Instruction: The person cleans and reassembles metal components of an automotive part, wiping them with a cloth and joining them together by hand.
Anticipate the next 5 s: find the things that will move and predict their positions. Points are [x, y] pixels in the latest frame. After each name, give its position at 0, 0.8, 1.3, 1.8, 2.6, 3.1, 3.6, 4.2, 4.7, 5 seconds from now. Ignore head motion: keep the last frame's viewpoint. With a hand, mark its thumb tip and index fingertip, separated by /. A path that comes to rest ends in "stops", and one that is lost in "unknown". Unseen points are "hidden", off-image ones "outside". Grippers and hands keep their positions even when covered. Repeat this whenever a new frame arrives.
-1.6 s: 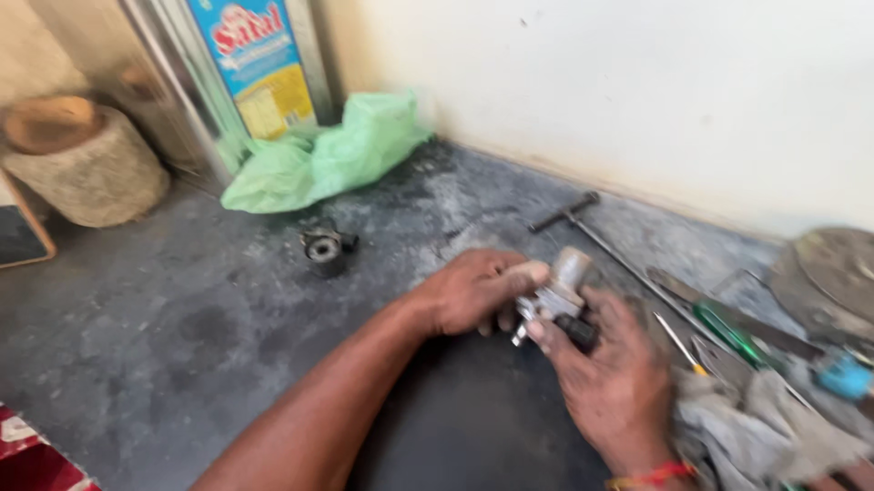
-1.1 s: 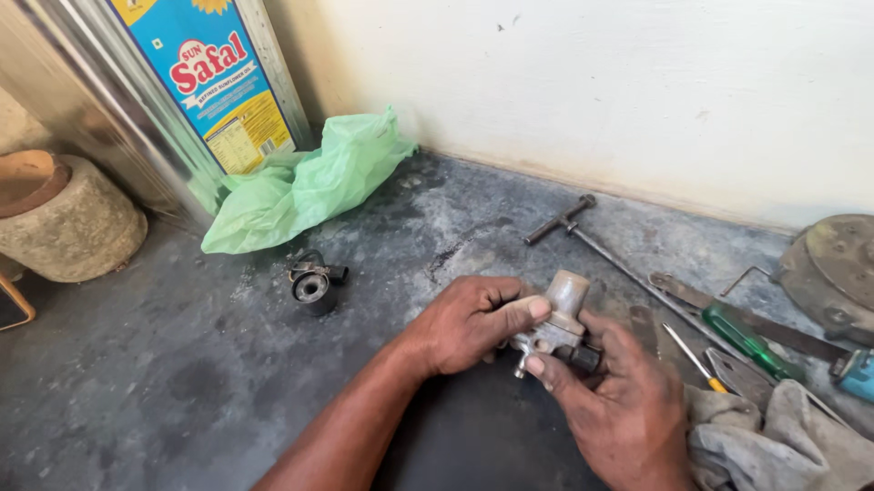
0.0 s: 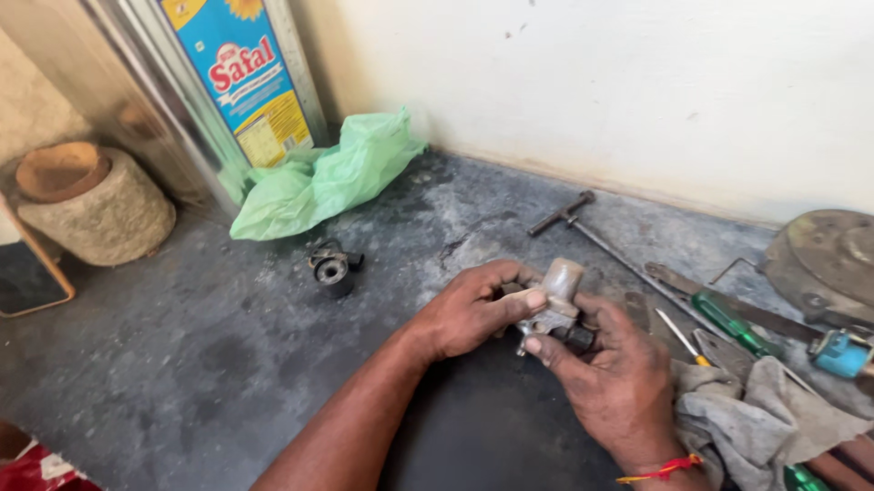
left hand: [543, 298]/[543, 297] [542, 336]/[546, 291] [532, 294]/[542, 284] [539, 310]/[546, 285] [541, 326]/[548, 289] [544, 320]/[549, 291] [540, 315]/[550, 291] [542, 308]/[549, 289] [538, 314]/[544, 291] [543, 316]/[548, 295]
right hand: [536, 340]/[567, 301] [560, 336]/[574, 292] [573, 344]/[584, 308] [586, 342]/[586, 295] [578, 321]/[573, 301] [578, 322]/[574, 301] [572, 324]/[573, 304] [579, 322]/[572, 302] [579, 338]/[569, 300] [593, 334]/[602, 283]

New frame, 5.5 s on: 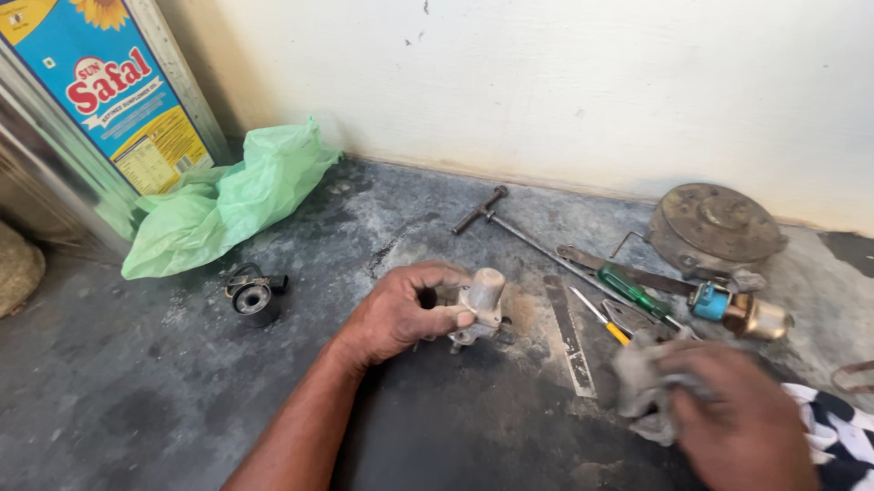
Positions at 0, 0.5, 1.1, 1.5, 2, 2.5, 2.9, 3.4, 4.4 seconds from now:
silver metal valve assembly with cylindrical cap: [479, 307] [466, 306] [515, 347] [460, 272] [464, 281] [468, 285] [475, 293] stops
grey wiping cloth: [653, 386] [787, 414] [808, 411] [821, 410] hidden hidden hidden hidden hidden
pliers with orange-red handles: [642, 326] [642, 326] [641, 325] [662, 374] [729, 415] [669, 425] stops
yellow-shaft screwdriver with green handle: [619, 334] [619, 334] [646, 353] [628, 381] [676, 413] [625, 443] stops
metal T-handle socket wrench: [567, 266] [567, 266] [567, 266] [567, 266] [567, 266] [575, 287] [559, 311] [529, 275] [529, 275]
left hand: [472, 322]/[477, 294] [454, 319]/[463, 290] [499, 372]/[513, 323] [446, 283]/[452, 254] [455, 293]/[457, 265] [456, 299]/[460, 269] [466, 310]/[466, 278] stops
right hand: [676, 396]/[669, 368] [691, 385]/[694, 359] [656, 341]/[669, 330] [632, 398]/[678, 353] [695, 431]/[728, 407] [643, 345]/[647, 320] [614, 345]/[622, 335] [587, 262]/[589, 235] [579, 278]/[582, 270]

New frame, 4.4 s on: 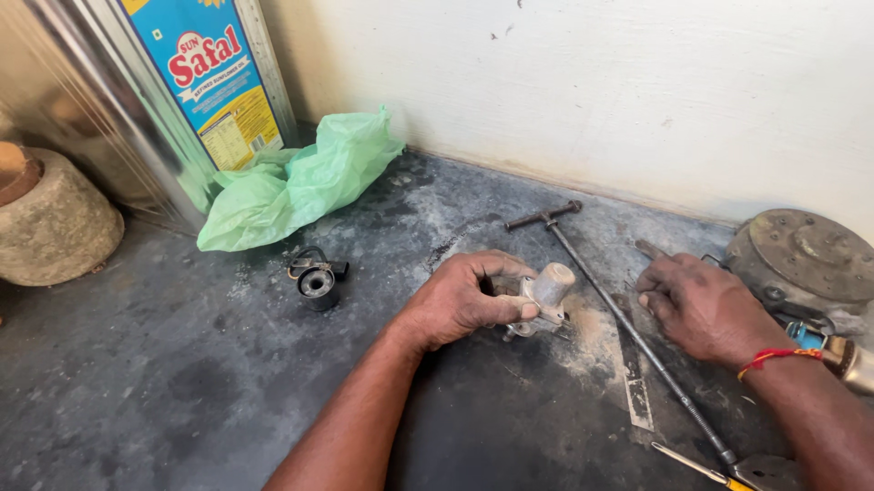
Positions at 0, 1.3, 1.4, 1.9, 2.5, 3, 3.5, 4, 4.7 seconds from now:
right hand: [645, 295]/[648, 287] [581, 313]/[582, 299] [575, 313]/[578, 301] [574, 314]/[574, 301] [573, 312]/[574, 309] [574, 315]/[575, 309] stops

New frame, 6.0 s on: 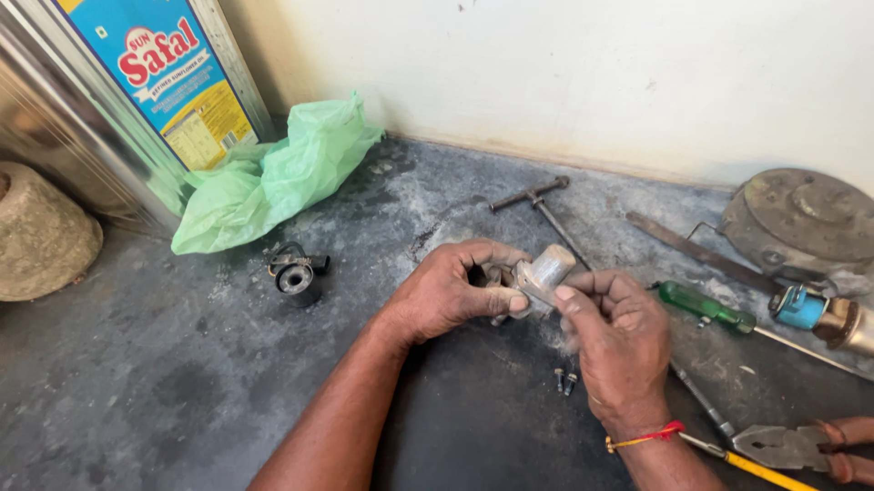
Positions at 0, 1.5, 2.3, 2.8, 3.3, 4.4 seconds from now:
right hand: [561, 293]/[564, 293] [560, 289]/[563, 293] [556, 287]/[563, 295] [561, 288]/[568, 296] [567, 292]/[567, 297] [605, 279]/[636, 237]

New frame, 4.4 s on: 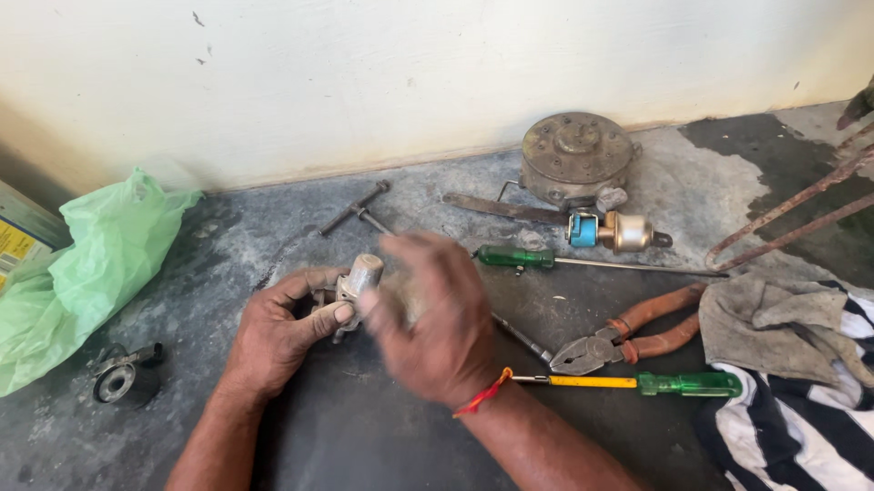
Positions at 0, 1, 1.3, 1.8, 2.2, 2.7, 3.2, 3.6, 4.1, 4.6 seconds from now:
silver metal valve assembly with cylindrical cap: [356, 291] [358, 285] [362, 289] [362, 286] [358, 291] [357, 288] [357, 285] [359, 291] [372, 294] [392, 298]
small metal screw: [417, 371] [417, 371] [417, 371] [417, 371] [417, 371] [417, 371] [417, 371] [417, 371] [422, 374] [433, 267]
left hand: [349, 312]/[346, 279] [349, 305]/[346, 267] [339, 298]/[346, 270] [344, 296]/[349, 269] [343, 297]/[348, 274] [356, 304]/[348, 276] [354, 305]/[345, 274] [361, 308]/[350, 275] [375, 324]/[356, 273] [396, 338]/[380, 275]
right hand: [365, 287]/[387, 239] [362, 302]/[385, 246] [399, 287]/[391, 279] [388, 292]/[387, 292] [385, 290]/[395, 295] [380, 290]/[388, 294] [380, 287]/[391, 293] [413, 300]/[421, 308] [426, 376]/[424, 363] [434, 271]/[436, 260]

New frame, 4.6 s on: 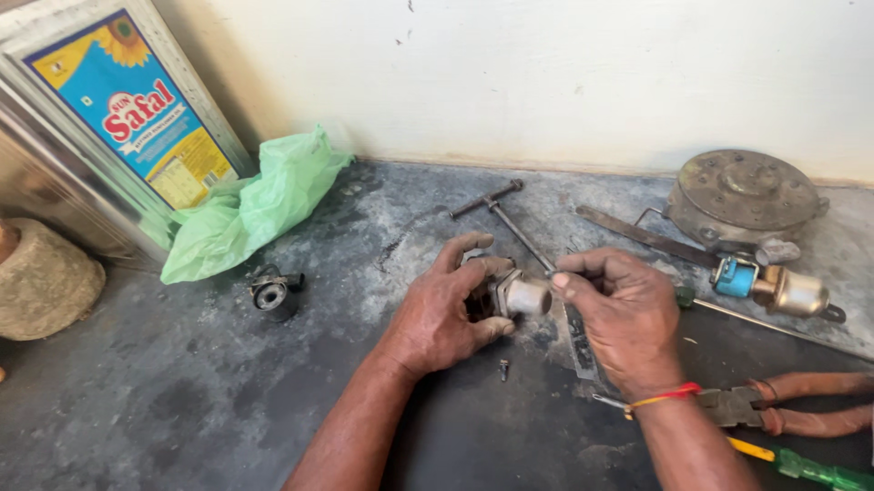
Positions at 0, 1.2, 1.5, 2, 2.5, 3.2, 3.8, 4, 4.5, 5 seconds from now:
small metal screw: [554, 276] [509, 289] [508, 289] hidden hidden hidden hidden hidden hidden hidden
right hand: [557, 280]/[562, 269] [516, 300]/[519, 290] [512, 299]/[514, 290] [507, 293]/[516, 291] [512, 296]/[515, 291] [507, 294]/[518, 295] [510, 289]/[516, 289] [504, 294]/[519, 285] [510, 291]/[518, 296] [509, 296]/[515, 287]

